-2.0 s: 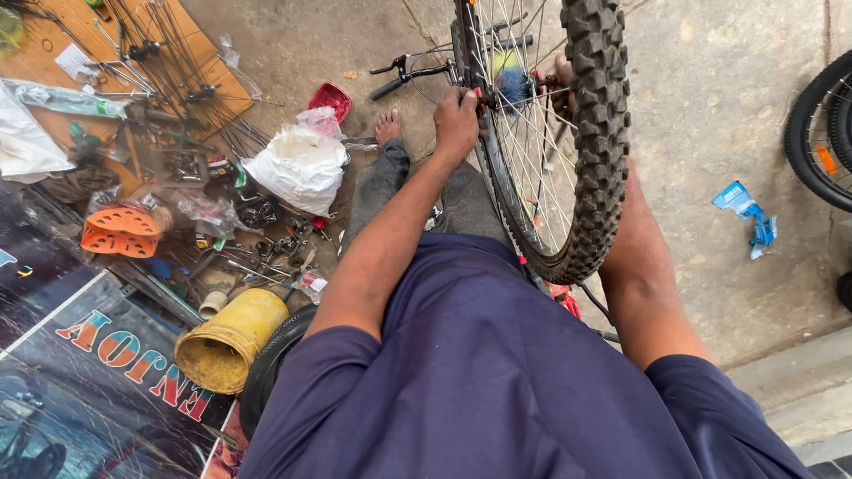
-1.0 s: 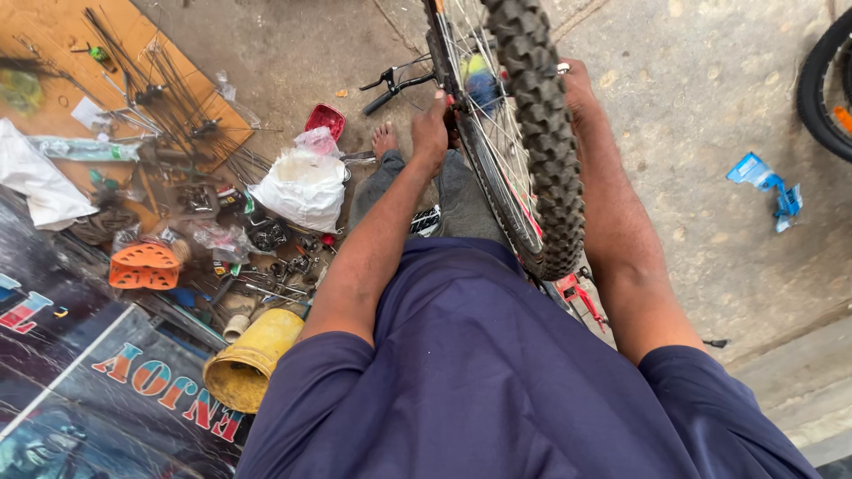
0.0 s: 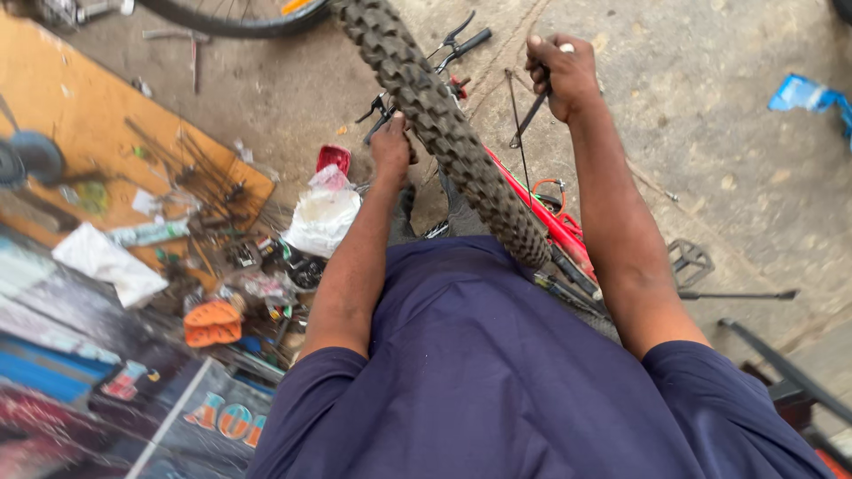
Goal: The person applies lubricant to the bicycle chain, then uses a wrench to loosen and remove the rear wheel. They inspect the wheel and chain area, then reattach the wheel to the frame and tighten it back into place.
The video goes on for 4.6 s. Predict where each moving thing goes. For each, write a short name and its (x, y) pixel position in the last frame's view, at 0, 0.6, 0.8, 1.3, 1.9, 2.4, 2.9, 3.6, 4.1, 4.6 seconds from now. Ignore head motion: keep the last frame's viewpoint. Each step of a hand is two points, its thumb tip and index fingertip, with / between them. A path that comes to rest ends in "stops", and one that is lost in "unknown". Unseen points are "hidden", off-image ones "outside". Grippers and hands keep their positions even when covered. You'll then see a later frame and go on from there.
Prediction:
knobby bicycle wheel with orange reflector: (437, 120) (464, 118) (464, 118) (464, 118) (464, 118) (464, 118) (464, 118) (436, 105) (439, 95) outside
metal wrench: (532, 112) (592, 343) (553, 332) (460, 307) (463, 268) hidden hidden hidden hidden hidden
left hand: (396, 114)/(408, 130) (435, 192)/(435, 202) (465, 221)/(463, 244) (441, 203)/(456, 235) (409, 206)/(410, 221) (412, 228)/(406, 221) (452, 262)/(446, 254) (393, 86)/(444, 73) (401, 88)/(453, 67) (421, 167)/(433, 135)
right hand: (533, 42)/(537, 55) (627, 312)/(630, 324) (460, 285)/(474, 283) (517, 272)/(509, 281) (467, 255)/(466, 254) (441, 240)/(439, 237) (448, 222)/(432, 216) (363, 208)/(354, 206) (383, 197)/(370, 195) (364, 177)/(353, 175)

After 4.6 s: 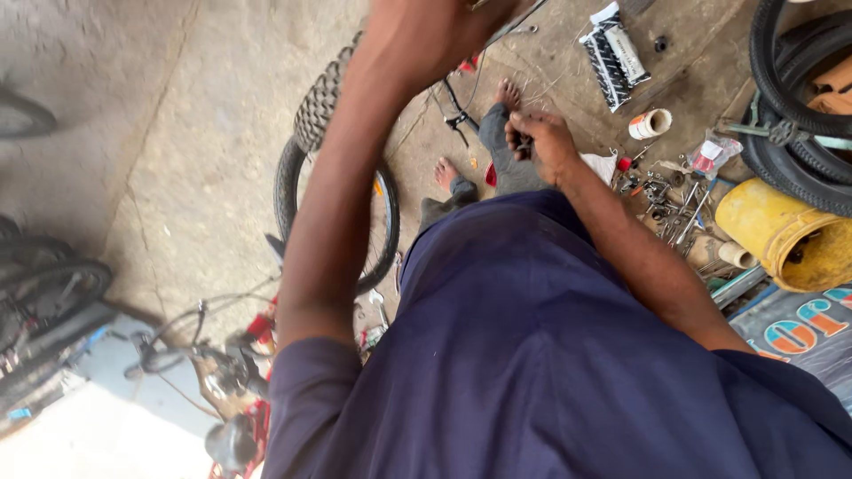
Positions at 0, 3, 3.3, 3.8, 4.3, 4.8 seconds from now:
knobby bicycle wheel with orange reflector: (339, 87) (210, 92) (195, 120) (244, 85) (327, 129) (354, 142)
left hand: (506, 15)/(476, 3) (15, 181)/outside (14, 262)/outside (219, 188)/(159, 185) (282, 195)/(276, 211) (336, 192)/(315, 214)

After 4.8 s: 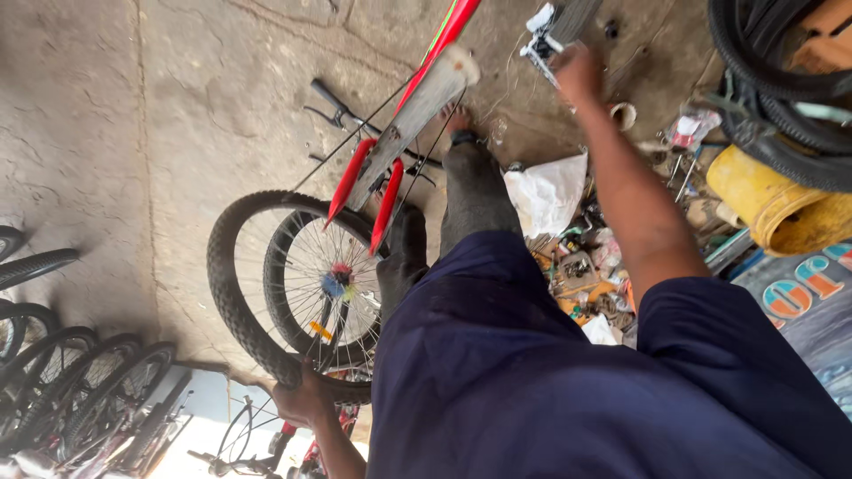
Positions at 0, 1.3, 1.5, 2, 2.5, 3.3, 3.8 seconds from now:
knobby bicycle wheel with orange reflector: (313, 290) (402, 346) (413, 369) (429, 427) (456, 445) (505, 450) outside
knobby bicycle wheel with silver spokes: (575, 19) (596, 137) (587, 176) (530, 253) (411, 298) (393, 362) (402, 393)
left hand: (308, 358)/(298, 378) (420, 387)/(414, 402) (428, 396)/(423, 406) (457, 430)/(452, 443) (487, 447)/(490, 462) (523, 451)/(535, 457) outside
right hand: (555, 59)/(558, 57) (640, 147)/(660, 138) (625, 198)/(645, 184) (561, 293)/(565, 278) (456, 313)/(454, 300) (402, 383)/(398, 372) (393, 413)/(394, 403)

